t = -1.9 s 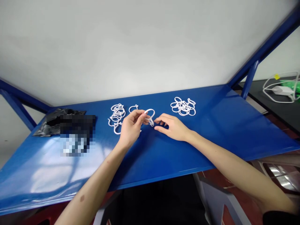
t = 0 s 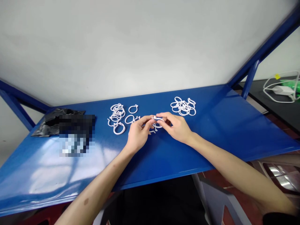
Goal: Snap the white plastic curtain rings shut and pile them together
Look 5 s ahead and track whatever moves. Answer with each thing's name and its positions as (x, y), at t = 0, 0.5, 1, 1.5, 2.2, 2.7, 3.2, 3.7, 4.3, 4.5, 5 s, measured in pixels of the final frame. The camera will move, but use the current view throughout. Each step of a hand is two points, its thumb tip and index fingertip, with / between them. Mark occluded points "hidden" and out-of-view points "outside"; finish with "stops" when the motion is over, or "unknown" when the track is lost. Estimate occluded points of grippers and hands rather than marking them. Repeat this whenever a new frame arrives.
white plastic curtain ring: (158, 122) (155, 125) (176, 104) (189, 99) hidden hidden hidden hidden hidden hidden hidden
white plastic curtain ring: (151, 129) (151, 129) (151, 129) (152, 126) (157, 122) (157, 124) (188, 102) hidden hidden hidden hidden
white plastic curtain ring: (133, 109) (133, 109) (133, 109) (133, 109) (133, 109) (133, 109) (134, 111) (136, 114) (156, 117) (157, 120) (158, 126)
left hand: (155, 119)/(157, 118) (155, 124)/(157, 123) (158, 125)/(159, 119) (152, 129)/(153, 131) (154, 120)/(154, 119) (152, 122)/(154, 120) (137, 114)/(137, 114) (138, 115)/(139, 118) (157, 122)/(157, 123) (154, 121)/(156, 118) (154, 124)/(157, 126)
right hand: (159, 121)/(155, 116) (157, 127)/(154, 127) (176, 101)/(173, 102) (186, 97)/(186, 95) (159, 121)/(158, 121) (158, 120)/(157, 122) (185, 98)/(186, 98) (161, 117)/(159, 116) (159, 120)/(159, 121) (159, 122)/(158, 122) (159, 124)/(159, 128)

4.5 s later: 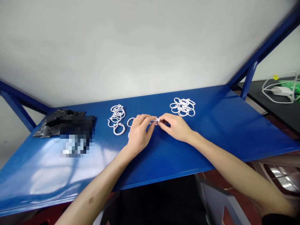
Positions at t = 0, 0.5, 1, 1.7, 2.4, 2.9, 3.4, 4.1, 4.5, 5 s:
white plastic curtain ring: (156, 121) (157, 127) (172, 111) (194, 103) hidden hidden hidden hidden hidden hidden
white plastic curtain ring: (138, 123) (138, 123) (142, 125) (143, 117) (155, 125) (155, 125) (156, 123) (157, 124) (185, 103) hidden
white plastic curtain ring: (131, 122) (131, 122) (131, 122) (131, 122) (131, 122) (131, 122) (131, 122) (136, 120) (137, 119) (140, 118)
left hand: (154, 121)/(156, 119) (154, 125)/(157, 127) (152, 124)/(149, 120) (141, 117)/(143, 112) (157, 123)/(156, 120) (155, 120)/(152, 122) (153, 120)/(151, 119) (152, 122)/(151, 122) (137, 121)/(140, 118) (142, 118)/(141, 118)
right hand: (159, 122)/(158, 123) (159, 125)/(158, 128) (173, 108)/(171, 108) (194, 102)/(193, 101) (157, 124)/(155, 122) (155, 127)/(156, 124) (159, 123)/(154, 122) (158, 123)/(154, 124) (184, 101)/(181, 99) (172, 107)/(169, 106)

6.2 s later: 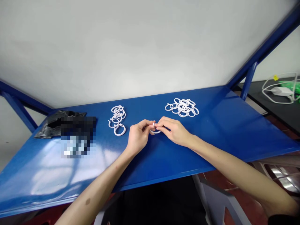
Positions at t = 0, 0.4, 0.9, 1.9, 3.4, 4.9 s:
white plastic curtain ring: (155, 129) (175, 113) hidden hidden hidden hidden
white plastic curtain ring: (135, 136) (135, 136) (146, 129) (158, 133) (162, 116) hidden
white plastic curtain ring: (120, 129) (120, 129) (120, 129) (120, 129) hidden (156, 122)
left hand: (154, 124)/(156, 125) (138, 126)/(145, 122) (144, 125)/(143, 128) (154, 127)/(157, 130) (141, 120)/(142, 116) (153, 122)/(152, 121)
right hand: (158, 127)/(155, 130) (173, 110)/(171, 111) (171, 110)/(169, 109) (160, 128)/(157, 131) (165, 113)/(164, 114) (159, 122)/(155, 117)

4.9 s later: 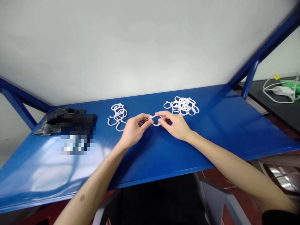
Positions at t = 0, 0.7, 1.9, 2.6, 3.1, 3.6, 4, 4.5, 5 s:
white plastic curtain ring: hidden hidden (148, 117) (152, 123) (158, 123) (159, 127) (178, 99) hidden hidden
white plastic curtain ring: hidden hidden hidden (123, 111) (123, 111) (123, 111) (123, 111) (123, 110) (153, 117)
left hand: (153, 120)/(152, 119) (148, 117)/(147, 110) (146, 114)/(147, 112) (153, 117)/(149, 120) (157, 120)/(157, 120) (156, 123)/(158, 125) (132, 114)/(129, 112) (129, 114)/(130, 115) (153, 123)/(156, 125)
right hand: (159, 120)/(156, 115) (164, 113)/(161, 113) (154, 127)/(152, 119) (152, 131)/(155, 125) (158, 120)/(158, 121) (158, 125)/(156, 127) (175, 98)/(174, 99) (176, 97)/(175, 98) (157, 117)/(155, 113)

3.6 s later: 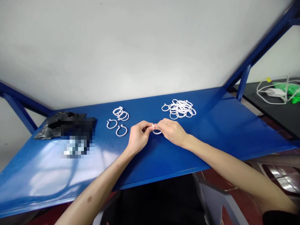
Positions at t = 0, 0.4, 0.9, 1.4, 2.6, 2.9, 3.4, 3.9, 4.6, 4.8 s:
white plastic curtain ring: (157, 129) (175, 101) hidden hidden hidden hidden hidden hidden hidden hidden
white plastic curtain ring: (121, 114) (122, 114) (122, 114) (151, 119) (153, 122) (152, 125) (154, 126) (160, 119) hidden hidden
white plastic curtain ring: (121, 131) (121, 131) (121, 131) (121, 131) (121, 131) (121, 131) (121, 131) (126, 131) (132, 131) (143, 129)
left hand: (155, 125)/(156, 127) (130, 117)/(128, 115) (128, 117)/(129, 118) (151, 125)/(155, 127) (152, 120)/(149, 114) (152, 121)/(150, 119) (150, 123)/(150, 121) (143, 122)/(145, 116) (132, 125)/(134, 126) (143, 124)/(146, 124)
right hand: (156, 127)/(154, 130) (172, 101)/(171, 102) (174, 100)/(173, 101) (155, 120)/(153, 116) (156, 121)/(153, 119) (155, 124)/(151, 124) (154, 124)/(151, 126) (160, 116)/(157, 117) (167, 109)/(164, 106) (154, 125)/(153, 121)

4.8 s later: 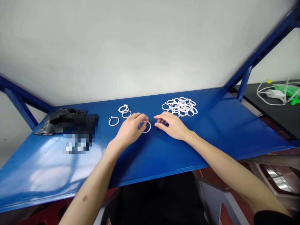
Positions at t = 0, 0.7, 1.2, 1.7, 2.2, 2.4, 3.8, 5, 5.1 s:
white plastic curtain ring: (146, 126) (153, 122) (155, 126) (156, 124) (177, 106) hidden hidden hidden hidden
white plastic curtain ring: (127, 114) (127, 114) (127, 114) (127, 114) (129, 113) (130, 113) (157, 125) (165, 122) (172, 119)
white plastic curtain ring: (123, 109) (123, 109) (123, 109) (123, 109) (123, 109) (127, 109) (142, 117) stops
left hand: (145, 122)/(148, 122) (154, 119)/(154, 118) (154, 124)/(156, 122) (154, 121)/(153, 116) (131, 116)/(130, 116) (132, 116)/(131, 117) (154, 120)/(153, 122) (151, 120)/(151, 118) (148, 119)/(148, 115)
right hand: (156, 123)/(155, 119) (157, 123)/(152, 122) (157, 126)/(152, 127) (158, 121)/(153, 121) (174, 103)/(173, 105) (174, 103)/(173, 104) (157, 121)/(156, 122) (163, 119)/(160, 120) (168, 117)/(166, 118)

